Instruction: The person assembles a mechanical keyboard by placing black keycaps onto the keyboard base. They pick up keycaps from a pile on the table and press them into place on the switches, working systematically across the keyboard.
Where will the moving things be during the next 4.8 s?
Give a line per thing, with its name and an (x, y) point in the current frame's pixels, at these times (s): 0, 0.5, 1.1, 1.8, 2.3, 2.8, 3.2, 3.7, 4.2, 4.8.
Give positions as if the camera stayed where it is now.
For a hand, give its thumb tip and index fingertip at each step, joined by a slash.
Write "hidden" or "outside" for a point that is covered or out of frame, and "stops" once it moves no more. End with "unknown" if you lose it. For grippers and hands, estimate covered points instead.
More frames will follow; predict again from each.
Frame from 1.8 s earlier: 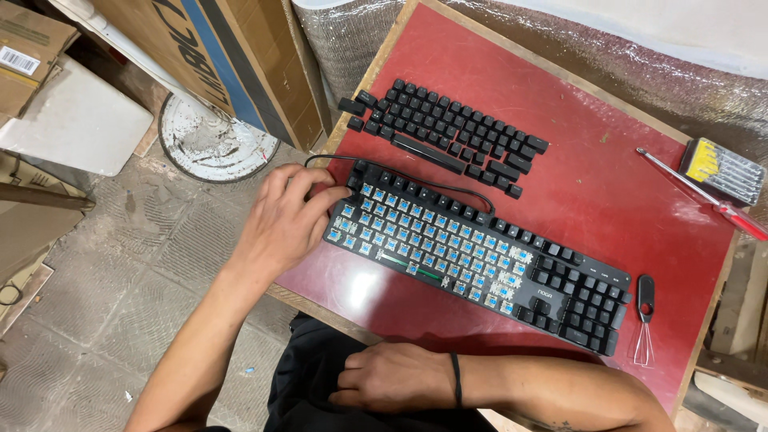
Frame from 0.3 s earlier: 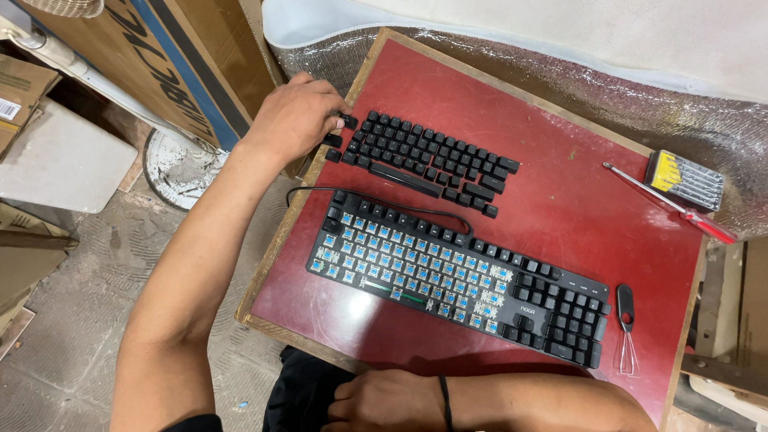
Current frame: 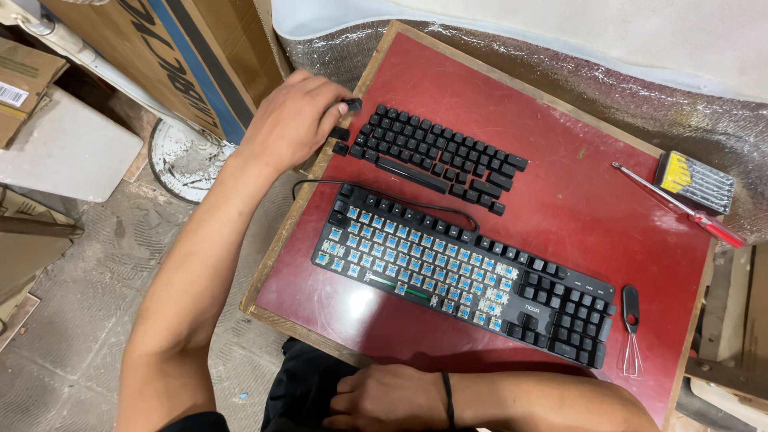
black Caps Lock keycap: (352, 106) (337, 235) stops
black Shift keycap: (340, 133) (340, 133) (340, 133) (340, 133) (340, 133) (334, 125) (335, 176) (336, 248) stops
left hand: (346, 108)/(349, 99) (318, 242)/(329, 231) (322, 237)/(333, 233) (311, 237)/(330, 227) (311, 147)/(317, 129) (330, 133)/(331, 117) (319, 242)/(328, 230) (320, 253)/(331, 245) (311, 247)/(332, 239) (308, 249)/(329, 241)

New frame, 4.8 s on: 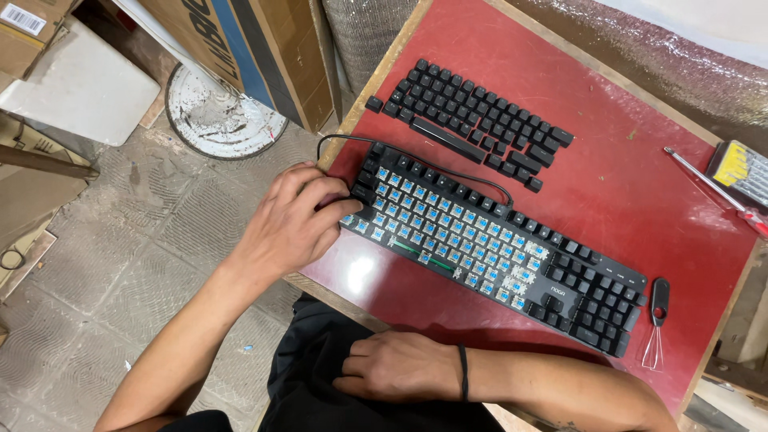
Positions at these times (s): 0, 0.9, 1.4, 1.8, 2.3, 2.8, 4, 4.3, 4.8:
small black keycap: (374, 104) (371, 101) (340, 210) (350, 221) (350, 221) (350, 221) (344, 216) stops
small black keycap: (390, 109) (390, 109) (390, 109) (390, 109) (390, 109) (390, 109) (390, 109) (383, 108) (371, 131)
left hand: (333, 206)/(356, 200) (365, 107)/(371, 93) (337, 217)/(341, 204) (338, 228)/(345, 216) (339, 220)/(345, 214) (333, 217)/(344, 214) (360, 121)/(369, 110) (379, 116)/(365, 106) (370, 140)/(367, 130)

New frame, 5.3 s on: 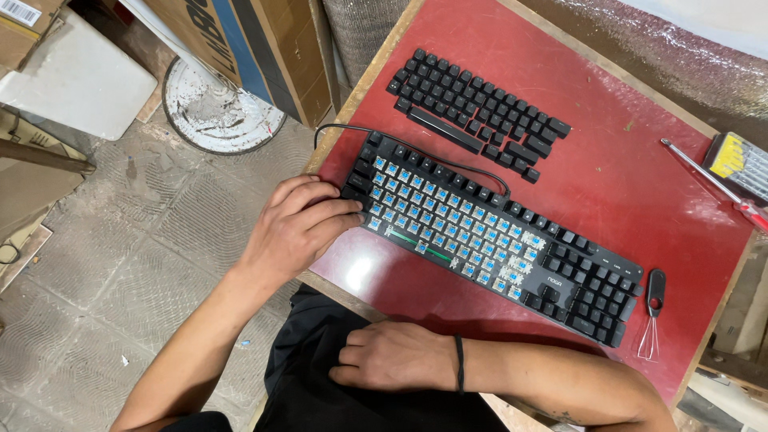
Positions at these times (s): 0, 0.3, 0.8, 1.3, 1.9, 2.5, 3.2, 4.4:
small black keycap: (402, 106) (402, 106) (402, 106) (405, 105) (379, 110) (363, 213) (372, 220) (380, 224)
left hand: (351, 222)/(364, 215) (354, 226)/(358, 217) (357, 232)/(356, 214) (382, 97)/(396, 102) (372, 117)/(368, 101) (376, 212)/(374, 205) (378, 225)/(361, 231) (379, 221)/(370, 225)

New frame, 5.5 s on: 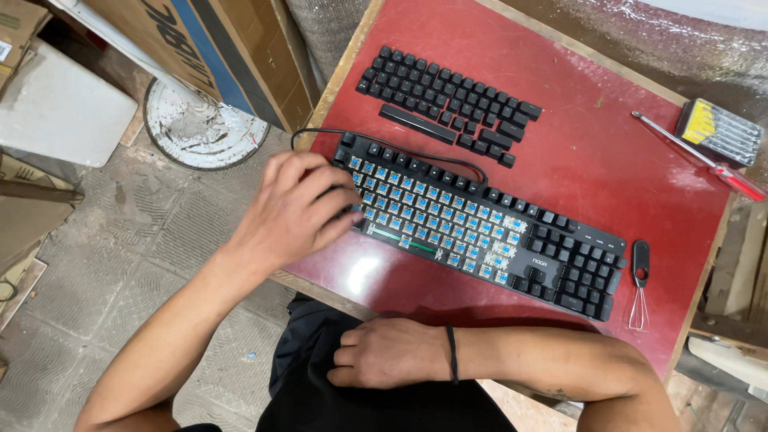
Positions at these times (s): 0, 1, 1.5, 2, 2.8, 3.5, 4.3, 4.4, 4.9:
black spacebar keycap: (418, 124) (415, 130) (417, 179) (406, 247) (403, 248) (408, 248) (401, 243) stops
left hand: (366, 216)/(352, 198) (385, 124)/(379, 108) (387, 187)/(392, 164) (379, 242)/(377, 233) (380, 242)/(368, 237) (383, 263)/(386, 246) (404, 235)/(411, 227) (432, 266)/(443, 255) (489, 414)/(510, 402)
right hand: (348, 372)/(342, 371) (438, 145)/(447, 132) (443, 199)/(450, 190) (429, 263)/(434, 258) (426, 270)/(431, 263) (419, 290)/(420, 272) (432, 321)/(422, 313) (465, 292)/(464, 282) (499, 154)/(499, 147)

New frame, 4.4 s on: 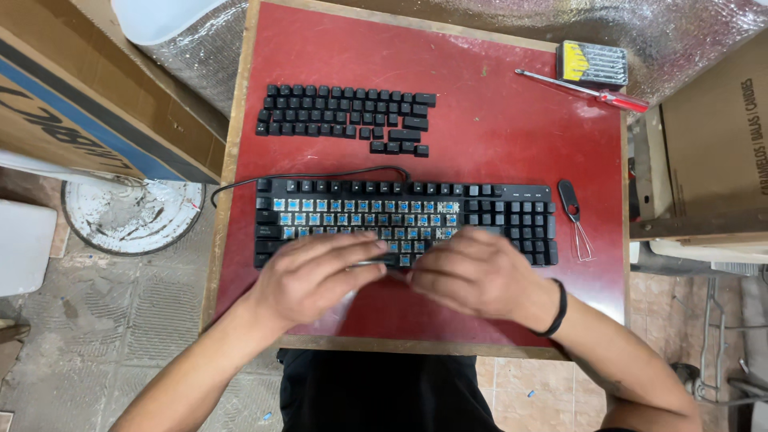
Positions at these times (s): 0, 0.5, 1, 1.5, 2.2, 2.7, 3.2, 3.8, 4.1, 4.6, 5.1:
small black keycap: (377, 146) (377, 146) (371, 150) (398, 243) (398, 256) stops
small black keycap: (392, 148) (392, 148) (392, 148) (392, 148) (392, 148) (392, 148) (392, 148) (383, 149) (389, 157) (420, 253) (419, 254)
left hand: (377, 275)/(382, 261) (486, 385)/(502, 366) (473, 421)/(479, 414) (467, 394)/(456, 398) (465, 392)/(450, 394) (465, 392)/(451, 395) (466, 395)/(458, 395) (461, 410)/(453, 403) (472, 402)/(457, 397) (469, 390)/(446, 394) (468, 386)/(445, 393)
right hand: (416, 286)/(412, 277) (408, 147)/(407, 141) (368, 154)/(369, 151) (402, 253)/(402, 241) (400, 266)/(399, 259) (399, 256)/(411, 261) (418, 171)/(419, 163) (379, 150)/(388, 150) (390, 162)/(395, 154) (421, 263)/(421, 254) (418, 251)/(433, 259)

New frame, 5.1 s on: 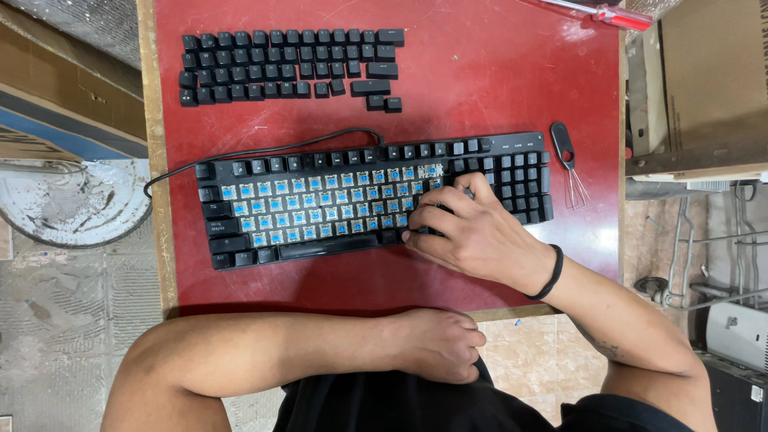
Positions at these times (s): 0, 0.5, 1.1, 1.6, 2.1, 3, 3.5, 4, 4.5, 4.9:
small black keycap: (376, 102) (376, 102) (368, 107) (390, 143) (428, 230) stops
small black keycap: (394, 104) (394, 104) (394, 104) (394, 104) (394, 104) (394, 104) (394, 102) (414, 138) (447, 225) (444, 229)
left hand: (469, 354)/(446, 364) (468, 360)/(452, 363) (466, 368)/(460, 366) (466, 372)/(459, 365) (471, 359)/(450, 362) (468, 356)/(451, 361) (459, 359)/(449, 352) (468, 369)/(459, 367) (471, 360)/(452, 364) (471, 360)/(449, 363)
right hand: (405, 232)/(423, 239) (422, 177)/(419, 165) (370, 116)/(376, 108) (391, 146)/(397, 136) (433, 241)/(434, 231) (453, 195)/(447, 186) (401, 117)/(403, 95) (421, 137)/(427, 133) (451, 236)/(454, 227) (446, 238)/(450, 232)

